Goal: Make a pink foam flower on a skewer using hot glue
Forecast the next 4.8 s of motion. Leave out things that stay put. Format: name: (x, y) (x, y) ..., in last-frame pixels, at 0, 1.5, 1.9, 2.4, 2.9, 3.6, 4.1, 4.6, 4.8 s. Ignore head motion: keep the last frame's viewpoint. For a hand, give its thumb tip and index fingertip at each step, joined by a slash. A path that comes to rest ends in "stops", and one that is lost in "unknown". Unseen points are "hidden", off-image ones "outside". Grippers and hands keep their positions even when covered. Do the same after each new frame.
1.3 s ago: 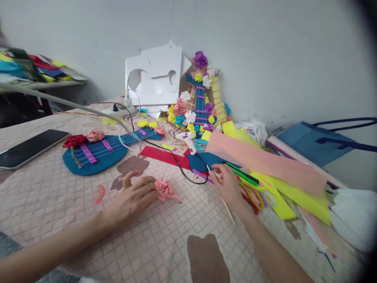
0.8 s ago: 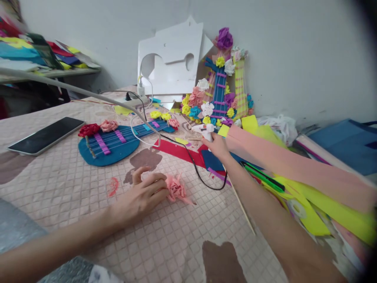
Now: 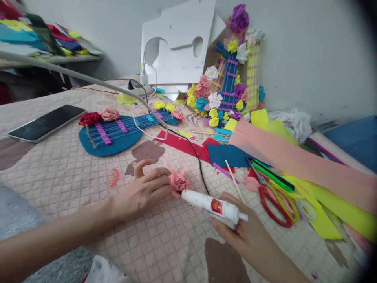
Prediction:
white hot glue gun: (216, 208) (222, 215) (238, 204) (221, 130) (210, 125) stops
left hand: (167, 189)/(175, 191) (170, 190)/(179, 190) (170, 188)/(177, 189) (170, 187)/(178, 191) (170, 187)/(177, 191) (171, 187)/(177, 189) (175, 188)/(180, 189) (176, 187)/(180, 172) (174, 185)/(180, 173)
right hand: (213, 218)/(220, 224) (220, 226)/(225, 227) (233, 217)/(236, 211) (218, 139)/(218, 137) (211, 137)/(213, 130) (186, 195)/(189, 176) (184, 191)/(186, 173) stops

